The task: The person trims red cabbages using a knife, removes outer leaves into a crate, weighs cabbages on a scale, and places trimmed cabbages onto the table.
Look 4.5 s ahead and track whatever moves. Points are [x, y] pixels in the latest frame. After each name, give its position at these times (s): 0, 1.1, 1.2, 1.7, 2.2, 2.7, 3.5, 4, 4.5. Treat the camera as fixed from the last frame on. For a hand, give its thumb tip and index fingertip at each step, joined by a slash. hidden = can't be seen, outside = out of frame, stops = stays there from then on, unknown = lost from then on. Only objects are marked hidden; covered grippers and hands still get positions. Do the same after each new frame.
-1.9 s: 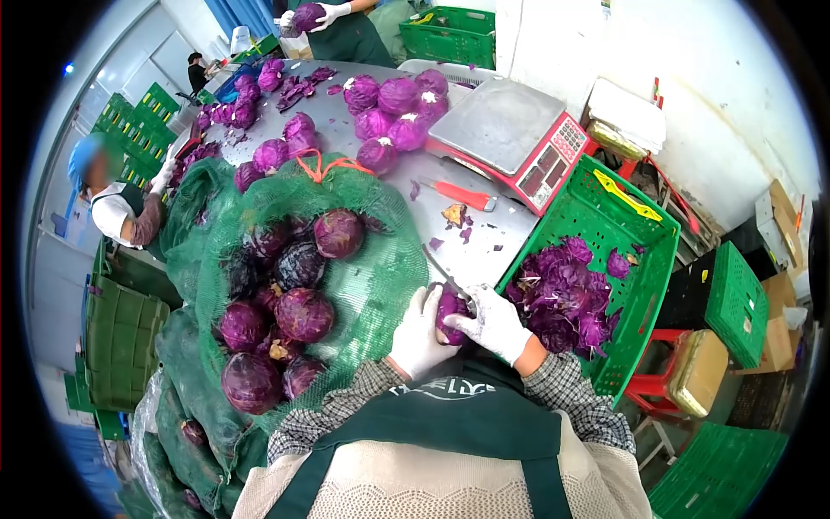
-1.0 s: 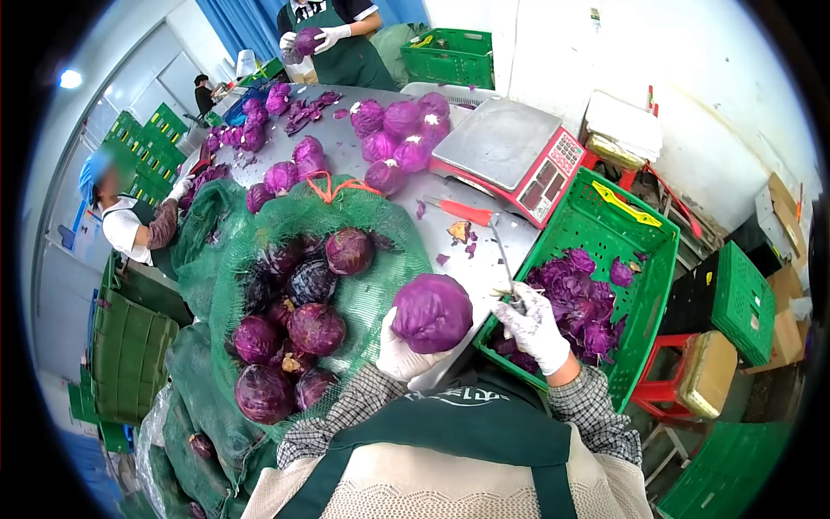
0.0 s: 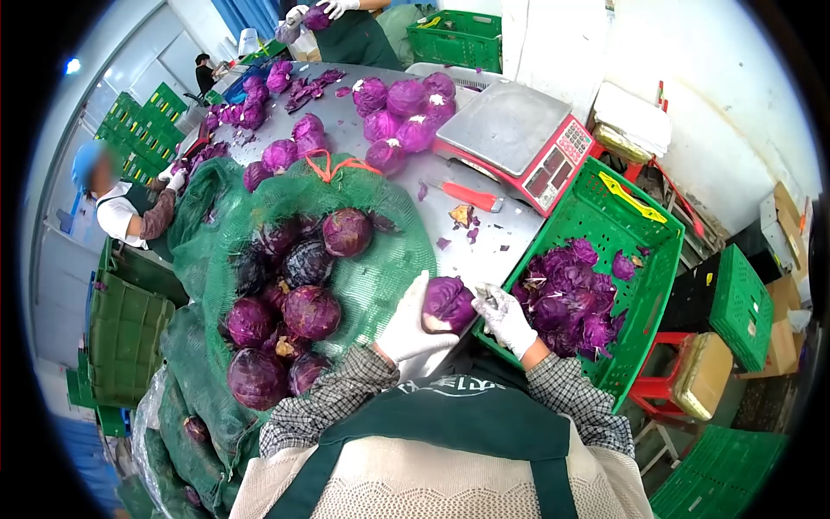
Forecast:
bright purple cabbage: [446, 305] [478, 302] [479, 302] [482, 305] [471, 316] [458, 308] [449, 312] [457, 308] [463, 296]
curved trimming knife: [480, 296] [488, 292] [492, 292] [496, 281] [533, 257] [481, 268] [539, 295] [460, 305] [502, 279]
left hand: [451, 339]/[423, 276] [487, 334]/[468, 279] [489, 336]/[472, 280] [487, 336]/[472, 281] [466, 350]/[459, 299] [449, 348]/[441, 288] [456, 346]/[433, 278] [466, 343]/[442, 274] [464, 332]/[442, 269]
right hand: [475, 304]/[477, 286] [495, 312]/[510, 283] [498, 310]/[510, 283] [502, 291]/[504, 299] [538, 261]/[533, 268] [475, 294]/[479, 275] [533, 310]/[537, 297] [467, 326]/[465, 314] [487, 285]/[487, 273]

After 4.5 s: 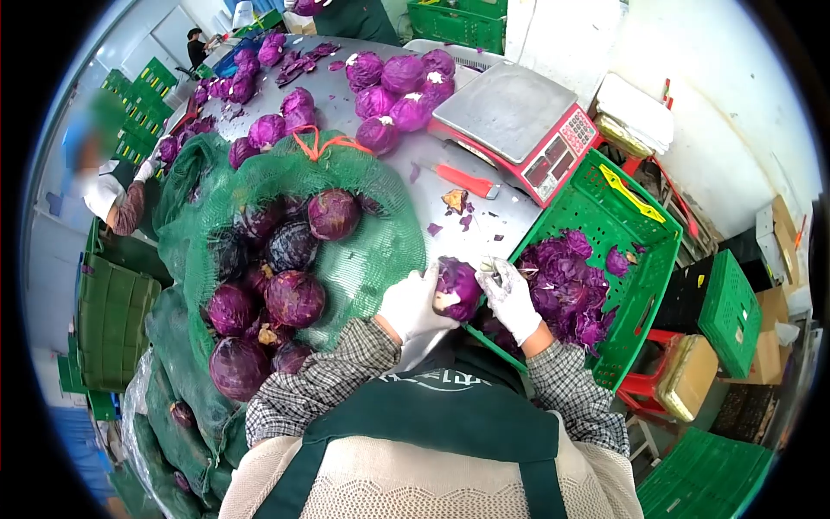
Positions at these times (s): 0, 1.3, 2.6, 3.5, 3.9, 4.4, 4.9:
bright purple cabbage: [454, 289] [488, 274] [464, 297] [444, 303] [436, 304] [404, 304] [434, 290]
curved trimming knife: [495, 272] [501, 241] [484, 295] [452, 277] [500, 275] [497, 258] [458, 267]
left hand: [454, 327]/[433, 259] [490, 306]/[465, 242] [465, 320]/[449, 265] [442, 334]/[429, 284] [430, 333]/[416, 283] [412, 313]/[389, 276] [437, 295]/[423, 263]
right hand: [479, 278]/[480, 265] [503, 258]/[499, 260] [469, 318]/[485, 284] [457, 296]/[464, 277] [480, 290]/[488, 262] [480, 257]/[484, 256] [463, 301]/[470, 273]

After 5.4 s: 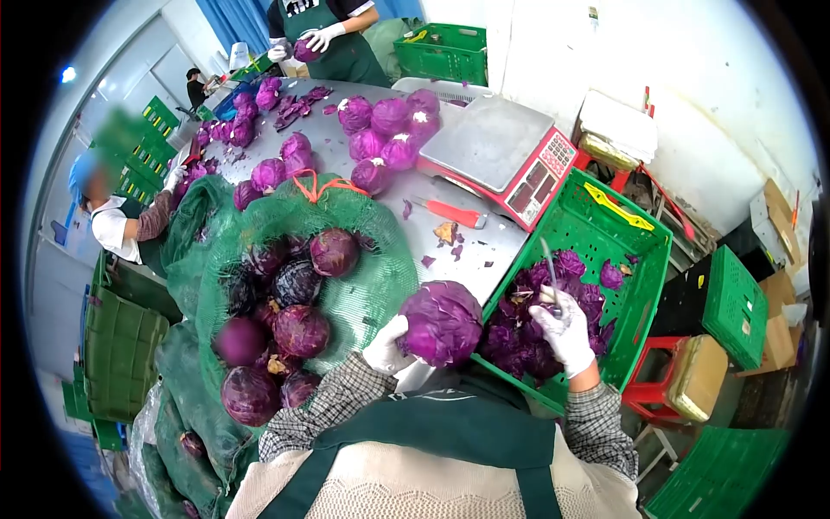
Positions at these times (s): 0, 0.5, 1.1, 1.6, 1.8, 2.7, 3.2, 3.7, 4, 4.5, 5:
bright purple cabbage: [440, 323] [448, 322] [451, 334] [436, 294] [433, 288] [432, 313] [438, 301] [444, 295] [419, 315] [443, 317] [447, 321]
curved trimming knife: [552, 279] [483, 300] [521, 242] [573, 270] [573, 272] [464, 292] [452, 304] [450, 279] [503, 271] [453, 316] [480, 280]
large purple cabbage leaf: hidden hidden [490, 284] [519, 288] [519, 283] hidden hidden hidden hidden hidden hidden
left hand: [403, 318]/[435, 298] [437, 341]/[454, 286] [431, 356]/[449, 287] [409, 276]/[464, 276] [402, 275]/[456, 271] [415, 341]/[399, 313] [453, 327]/[418, 278] [457, 307]/[426, 279] [430, 338]/[404, 294] [456, 336]/[424, 286] [453, 341]/[432, 292]
right hand: [534, 312]/[544, 292] [483, 345]/[488, 305] [523, 268]/[526, 262] [559, 287]/[561, 278] [560, 289]/[562, 279] [453, 315]/[449, 297] [452, 313]/[458, 294] [458, 294]/[458, 289] [506, 282]/[498, 295] [453, 330]/[461, 299] [478, 293]/[477, 288]

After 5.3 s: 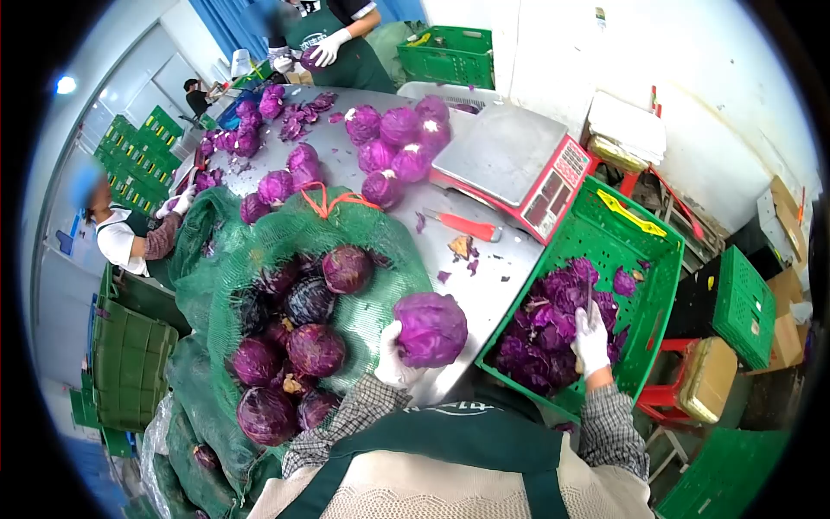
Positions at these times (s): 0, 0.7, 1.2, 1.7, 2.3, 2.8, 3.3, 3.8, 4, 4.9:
bright purple cabbage: [429, 330] [480, 279] [475, 313] [488, 326] [482, 329] [462, 308] [500, 313] [620, 268] stops
curved trimming knife: [590, 301] [515, 252] [581, 261] [544, 321] [535, 308] [583, 274] [569, 332] [468, 356] [438, 359] [497, 291]
dark untrimmed red cabbage: [315, 352] [315, 352] [315, 352] [315, 352] [315, 352] [315, 352] [315, 352] [312, 343] [324, 347] [453, 336]
left hand: [402, 322]/[429, 304] [465, 259]/[481, 251] [447, 295]/[484, 288] [463, 310]/[494, 295] [460, 303]/[506, 302] [439, 306]/[485, 299] [499, 315]/[509, 295] [335, 338]/[295, 320] [338, 351]/[297, 331] [431, 349]/[430, 307]
right hand: [576, 311]/[583, 305] [510, 284]/[520, 250] [568, 291]/[571, 284] [535, 335]/[542, 322] [518, 337]/[527, 312] [554, 295]/[557, 289] [558, 327]/[561, 321] [470, 398]/[461, 391] [446, 396]/[440, 393] [488, 326]/[476, 320]

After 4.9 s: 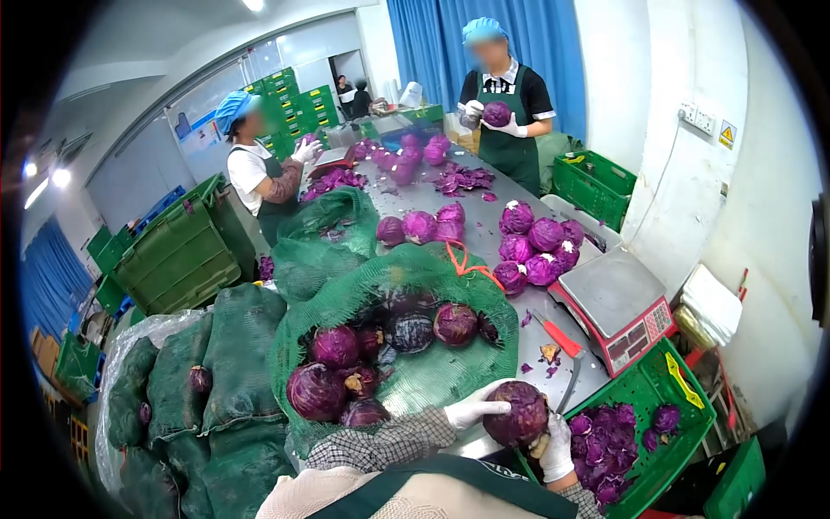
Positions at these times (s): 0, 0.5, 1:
curved trimming knife: [568, 393] [543, 415] [527, 426]
left hand: [509, 410]/[518, 381] [510, 436]/[504, 379] [516, 426]/[510, 376]
right hand: [549, 416]/[540, 409] [528, 430]/[535, 421] [526, 454]/[530, 447]

